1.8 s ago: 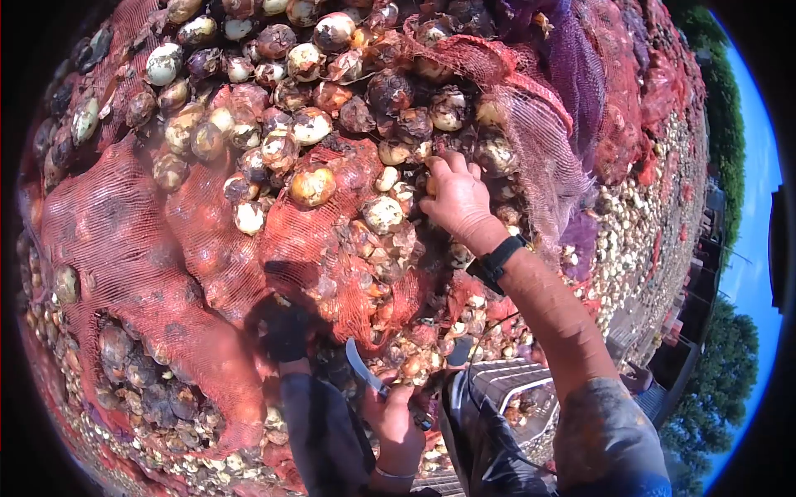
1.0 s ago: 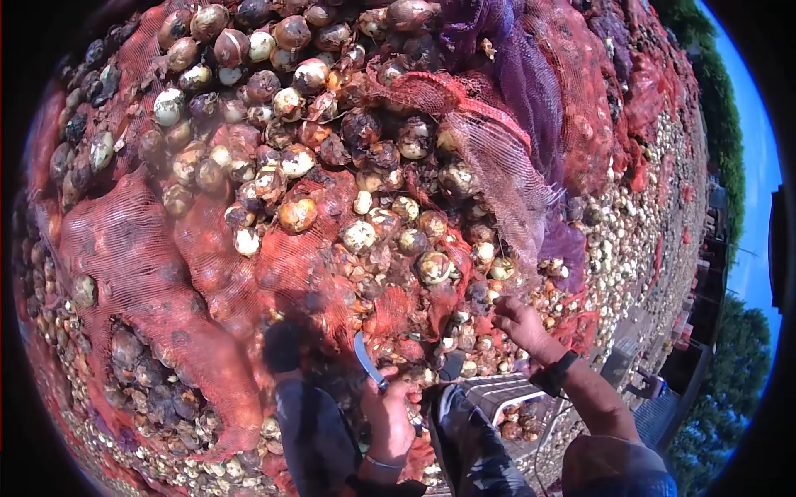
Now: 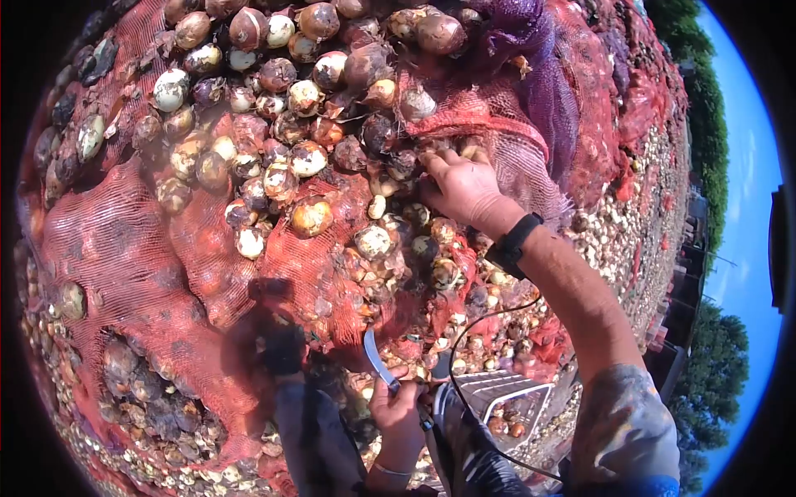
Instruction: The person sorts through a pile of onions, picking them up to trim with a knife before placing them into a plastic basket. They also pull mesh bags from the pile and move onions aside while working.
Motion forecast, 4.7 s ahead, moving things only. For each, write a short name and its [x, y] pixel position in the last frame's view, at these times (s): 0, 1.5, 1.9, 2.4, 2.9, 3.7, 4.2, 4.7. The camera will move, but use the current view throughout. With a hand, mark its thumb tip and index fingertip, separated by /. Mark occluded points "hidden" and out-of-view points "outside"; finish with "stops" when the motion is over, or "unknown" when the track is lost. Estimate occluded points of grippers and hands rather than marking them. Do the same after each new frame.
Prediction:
curved knife: [384, 375] [371, 384] [387, 384] [391, 387] [406, 384] [362, 386] [363, 394] [328, 259]
large reddish-brown onion: hidden hidden [410, 260] [430, 299] hidden hidden hidden hidden
golden yellow onion: [311, 216] [311, 216] [311, 216] [311, 216] [311, 216] [311, 216] [333, 247] hidden
left hand: [412, 383]/[401, 370] [402, 390]/[389, 376] [415, 389]/[406, 375] [418, 390]/[407, 376] [426, 387]/[418, 376] [393, 390]/[376, 376] [391, 395]/[376, 384] [349, 269]/[346, 274]
right hand: [435, 188]/[435, 164] [399, 217]/[389, 188] [440, 317]/[433, 294] [443, 319]/[439, 284] [524, 387]/[530, 368] [425, 282]/[415, 269] [335, 281]/[322, 263] [470, 288]/[466, 270]

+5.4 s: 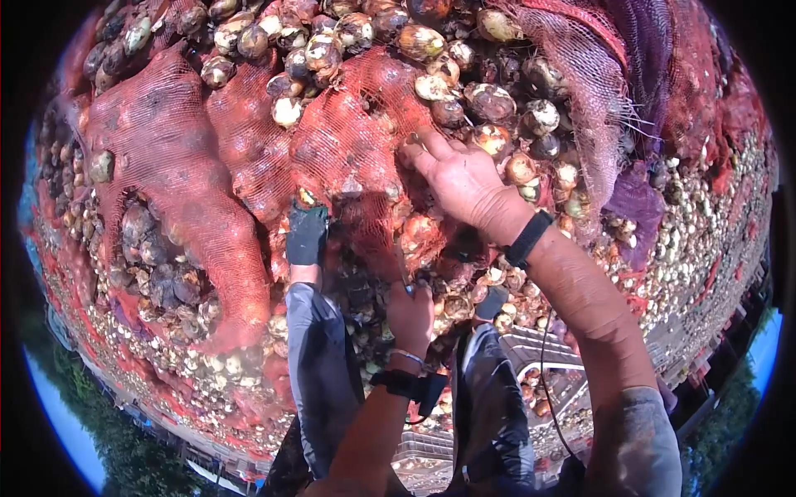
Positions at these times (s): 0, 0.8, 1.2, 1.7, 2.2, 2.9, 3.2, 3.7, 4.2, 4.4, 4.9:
curved knife: [408, 283] [423, 291] [379, 261] [317, 257] [254, 252] [383, 343] [417, 339] [369, 323] [356, 320] [365, 322] [267, 313]
red mesh onion bag: [367, 162] [371, 167] [389, 166] [403, 161] [378, 156] [382, 161] [382, 161] [382, 161] [382, 161] [382, 161] [369, 145]
large pale brown onion: hidden hidden [386, 184] [386, 184] [386, 184] [485, 273] hidden hidden hidden hidden hidden
round pinkish-brown onion: hidden hidden hidden hidden [363, 142] [363, 142] [363, 142] [353, 140] [523, 321] hidden hidden
left hand: [421, 289]/[415, 290] [436, 303]/[426, 301] [387, 272]/[376, 263] [451, 344]/[444, 338] [271, 268]/[264, 267] [404, 364]/[398, 350] [434, 358]/[428, 347] [395, 339]/[388, 328] [384, 336]/[374, 324] [393, 340]/[384, 325] [297, 322]/[291, 311]
right hand: [437, 184]/[414, 149] [449, 170]/[440, 157] [518, 198]/[509, 185] [567, 177]/[567, 170] [554, 227]/[552, 205] [491, 303]/[483, 250] [560, 399]/[570, 374] [357, 154]/[374, 124] [514, 335]/[525, 310] [560, 405]/[570, 388] [270, 239]/[263, 218]

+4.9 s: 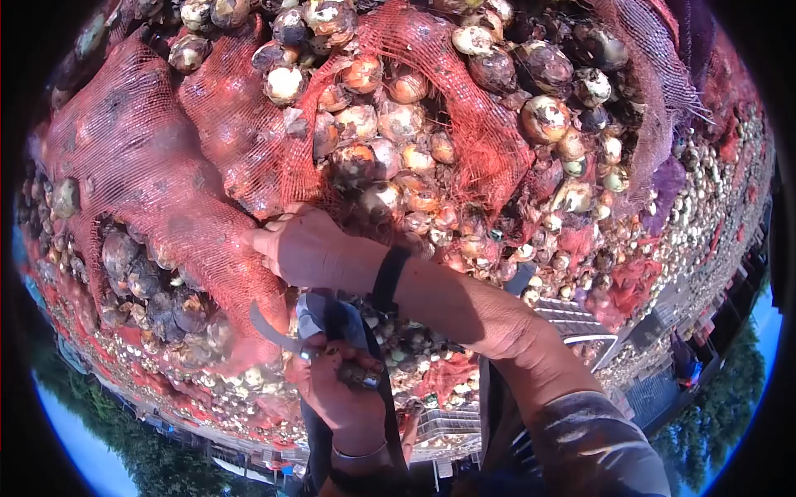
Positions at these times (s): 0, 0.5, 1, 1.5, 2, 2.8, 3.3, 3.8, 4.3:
curved knife: [298, 348] [319, 339] [360, 330] [408, 326] [372, 327] [380, 328] [390, 325] [416, 324] [393, 326]
red mesh onion bag: [386, 118] [397, 135] stops
orange-brown onion: [420, 196] [503, 268] [557, 321] [590, 356] hidden hidden hidden hidden hidden
left hand: [338, 353]/[327, 338] [357, 355]/[345, 337] [391, 347]/[376, 332] [440, 342]/[429, 324] [413, 343]/[399, 326] [414, 346]/[401, 328] [427, 342]/[413, 322] [447, 343]/[436, 320] [427, 340]/[415, 322]
right hand: [282, 250]/[269, 224] [377, 170]/[382, 145] [370, 182]/[371, 145] [582, 369]/[586, 347] [378, 200]/[370, 176] [407, 194]/[405, 181] [440, 251]/[423, 217] [590, 382]/[599, 365] [375, 236]/[367, 208]

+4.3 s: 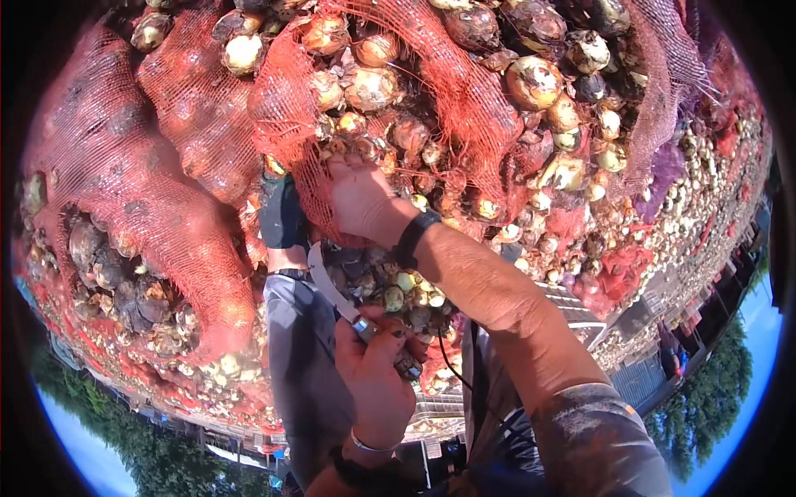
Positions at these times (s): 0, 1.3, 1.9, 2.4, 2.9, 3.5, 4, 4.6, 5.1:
curved knife: [352, 317] [314, 327] [352, 327] [370, 308] [306, 312] [353, 312] [368, 309] [299, 314] [314, 311]
red mesh onion bag: [373, 106] [373, 106] [373, 106] [373, 106] [373, 106] [373, 106] [373, 106] [365, 83] [389, 81]
pale yellow onion: [372, 89] [375, 66] [489, 245] hidden hidden hidden hidden hidden hidden
orange onion: [325, 35] [325, 35] [325, 35] [325, 35] [325, 35] [527, 271] hidden hidden hidden
left hand: [391, 334]/[378, 312] [354, 353]/[340, 331] [398, 354]/[382, 325] [415, 340]/[397, 312] [354, 337]/[335, 313] [398, 339]/[379, 309] [410, 333]/[394, 307] [346, 337]/[330, 314] [339, 345]/[329, 311]
right hand: [340, 214]/[332, 182] [363, 124]/[359, 104] [488, 270]/[486, 223] [519, 271]/[515, 247] [323, 130]/[326, 85] [514, 292]/[520, 256] [515, 250]/[513, 223] [395, 36]/outside outside

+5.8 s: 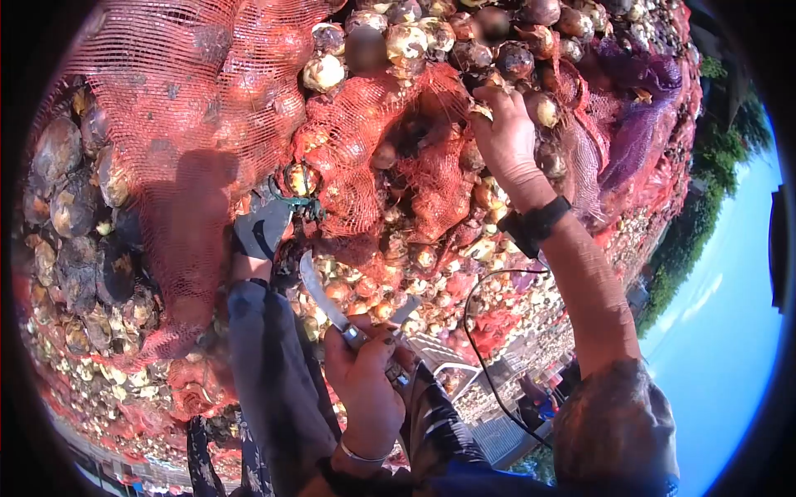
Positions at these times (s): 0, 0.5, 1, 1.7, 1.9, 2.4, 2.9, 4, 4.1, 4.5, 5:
curved knife: [342, 323] [354, 318] [349, 318] [413, 319] [398, 317] [398, 320] [379, 321] [410, 318] [430, 319] [438, 319] [388, 313]
red mesh onion bag: [392, 155] [385, 145] [383, 144] [438, 181] [427, 175] [400, 169] [391, 169] [382, 168] [382, 168] [382, 168] [365, 143]
large white and orange onion: [494, 192] [494, 192] [494, 192] [494, 192] [494, 192] hidden hidden [534, 330] [527, 347] hidden hidden
left hand: [381, 341]/[367, 322] [390, 334]/[374, 315] [387, 336]/[371, 316] [441, 341]/[429, 321] [426, 337]/[414, 318] [432, 338]/[417, 318] [415, 337]/[398, 317] [440, 333]/[426, 318] [452, 337]/[439, 320] [461, 336]/[446, 322] [420, 332]/[408, 318]
right hand: [476, 122]/[474, 99] [434, 118]/[455, 88] [403, 190]/[395, 153] [479, 351]/[481, 337] [415, 234]/[409, 212] [519, 238]/[513, 231] [444, 194]/[440, 162] [536, 354]/[531, 300] [527, 369]/[525, 330] [490, 375]/[492, 351] [427, 115]/[434, 98]

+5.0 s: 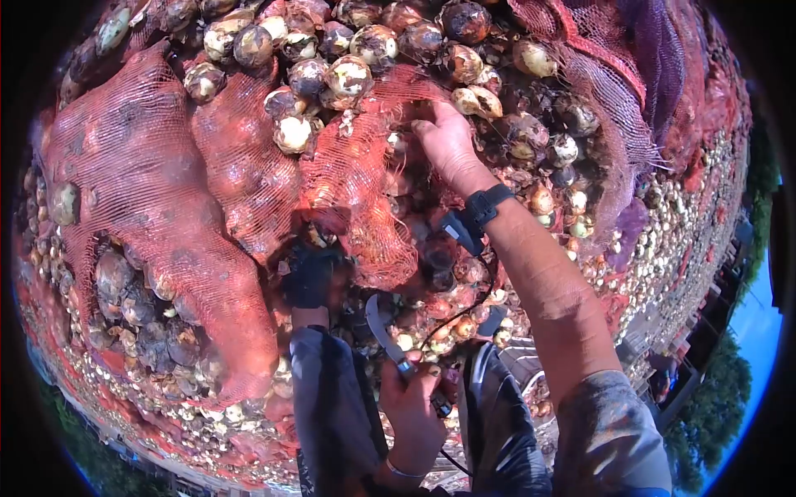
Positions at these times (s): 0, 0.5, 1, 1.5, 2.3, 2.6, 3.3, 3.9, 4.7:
curved knife: [396, 354] [379, 354] [375, 353] [386, 354] [432, 349] [404, 348] [454, 345] [442, 339] [466, 339]
pale pink mesh bag with red band: [612, 106] [612, 106] [612, 106] [612, 106] [612, 106] [612, 106] [612, 106] [601, 63] [554, 58]
purple mesh bag: [659, 68] [659, 68] [659, 68] [659, 68] [659, 68] [659, 68] [659, 68] [659, 68] [622, 136]
left hand: [434, 371]/[420, 356] [417, 372]/[404, 358] [410, 370]/[398, 354] [416, 369]/[405, 353] [464, 367]/[452, 352] [440, 363]/[425, 351] [491, 367]/[474, 349] [477, 359]/[464, 341] [495, 362]/[484, 342]
right hand: [409, 127]/[413, 104] [386, 136]/[394, 115] [379, 144]/[380, 112] [397, 201]/[400, 168] [553, 339]/[557, 322] [398, 232]/[390, 207] [582, 413]/[581, 395] [593, 70]/[586, 45] [658, 267]/[656, 261]

